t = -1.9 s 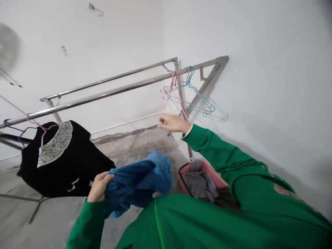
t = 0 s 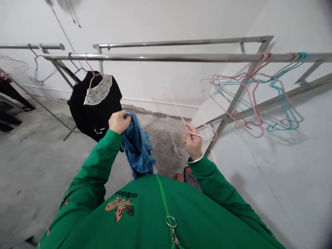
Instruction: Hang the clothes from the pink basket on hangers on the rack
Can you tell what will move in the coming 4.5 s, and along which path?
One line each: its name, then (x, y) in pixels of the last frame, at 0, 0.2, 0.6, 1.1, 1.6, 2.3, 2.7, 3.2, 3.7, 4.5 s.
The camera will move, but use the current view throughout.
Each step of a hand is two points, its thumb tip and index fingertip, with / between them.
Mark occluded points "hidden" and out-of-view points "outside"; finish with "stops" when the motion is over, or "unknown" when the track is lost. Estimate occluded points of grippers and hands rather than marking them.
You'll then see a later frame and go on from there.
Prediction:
blue ruffled top: (138, 147) (134, 142) (135, 140) (137, 143) (148, 147) (135, 144) (128, 142) (135, 146) (141, 152) (149, 145)
pink hanger: hidden hidden (157, 141) (150, 137) (153, 127) (131, 123) (125, 122) (139, 128) (141, 130) (160, 126)
left hand: (129, 117)/(127, 120) (124, 110)/(123, 112) (128, 113)/(131, 112) (137, 125)/(137, 125) (141, 124)/(143, 124) (115, 121)/(117, 124) (106, 120)/(108, 121) (120, 125)/(123, 127) (110, 129)/(115, 117) (123, 128)/(127, 121)

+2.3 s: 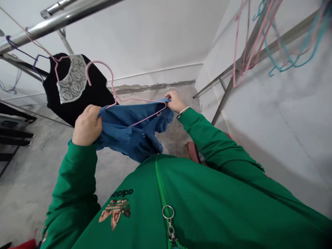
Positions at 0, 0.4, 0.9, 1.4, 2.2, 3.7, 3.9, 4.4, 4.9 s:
blue ruffled top: (134, 131) (122, 133) (125, 142) (134, 145) (143, 134) (146, 145) (139, 143) (128, 138) (96, 127)
pink hanger: (122, 109) (115, 111) (131, 114) (134, 115) (154, 104) (135, 122) (133, 117) (120, 107) (78, 74)
left hand: (100, 115)/(104, 117) (90, 116)/(95, 116) (109, 117)/(114, 117) (100, 124)/(101, 109) (114, 118)/(117, 109) (108, 121)/(109, 118) (96, 116)/(104, 117) (84, 120)/(86, 112) (104, 142)/(108, 140)
right hand: (166, 103)/(165, 99) (160, 113)/(154, 110) (118, 101)/(122, 103) (127, 103)/(135, 109) (148, 86)/(155, 96) (172, 124)/(171, 129) (170, 122)/(167, 126) (161, 111)/(159, 114) (96, 85)/(104, 90)

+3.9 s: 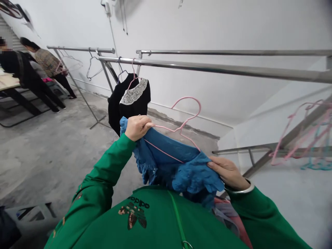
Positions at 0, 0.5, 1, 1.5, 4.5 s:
blue ruffled top: (174, 165) (173, 158) (153, 136) (143, 117) (146, 103)
light grey shirt: (226, 214) hidden hidden hidden (239, 171)
pink hanger: (174, 140) (165, 123) (145, 86) (139, 79) hidden
left hand: (154, 125)/(149, 126) (136, 121)/(138, 116) (130, 144)/(133, 145) (127, 147)/(129, 149) (187, 132)/(179, 134)
right hand: (205, 163)/(196, 164) (205, 150)/(198, 150) (158, 103)/(159, 108) (146, 98)/(147, 103) (267, 189)/(257, 168)

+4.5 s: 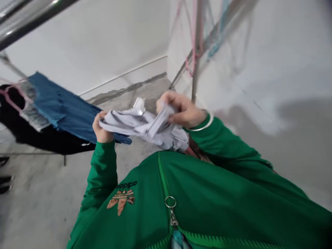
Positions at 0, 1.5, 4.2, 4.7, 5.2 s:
light grey shirt: (148, 127) (137, 120) hidden (191, 123) (179, 128)
left hand: (113, 114)/(113, 119) (77, 143)/(78, 144) unknown

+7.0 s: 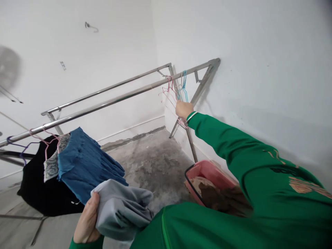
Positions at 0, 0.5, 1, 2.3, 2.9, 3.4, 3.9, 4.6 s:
light grey shirt: (122, 209) (125, 185) (116, 176) (133, 173) (126, 175) (146, 173) (133, 183) (115, 198)
pink hanger: (174, 104) (174, 111) (164, 142) (153, 173) (158, 174) (154, 162) (143, 157) (128, 149)
left hand: (99, 187)/(110, 181) (94, 155)/(99, 160) (89, 150)/(97, 149) (111, 153)/(116, 155) (113, 150)/(117, 156) (134, 162)/(131, 165) unknown
right hand: (179, 108)/(179, 106) (185, 125)/(184, 126) (188, 165)/(191, 168) (151, 170)/(152, 174) (160, 166)/(160, 170) (154, 154)/(156, 158) (165, 161)/(166, 163) (147, 177)/(146, 176)

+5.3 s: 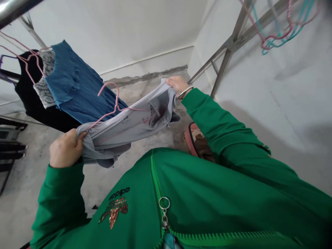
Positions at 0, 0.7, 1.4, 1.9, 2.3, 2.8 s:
light grey shirt: (130, 126) (128, 126) (134, 120) (133, 121) (147, 111) (154, 112)
pink hanger: (118, 119) (116, 107) (125, 97) (124, 99) (154, 87) (162, 88)
left hand: (84, 135)/(77, 140) (78, 130)/(78, 131) (70, 111)/(75, 114) (93, 130)/(98, 125) (88, 126)/(81, 119) (89, 128)/(87, 121)
right hand: (164, 80)/(169, 85) (163, 103)/(163, 103) (158, 80)/(156, 80) unknown

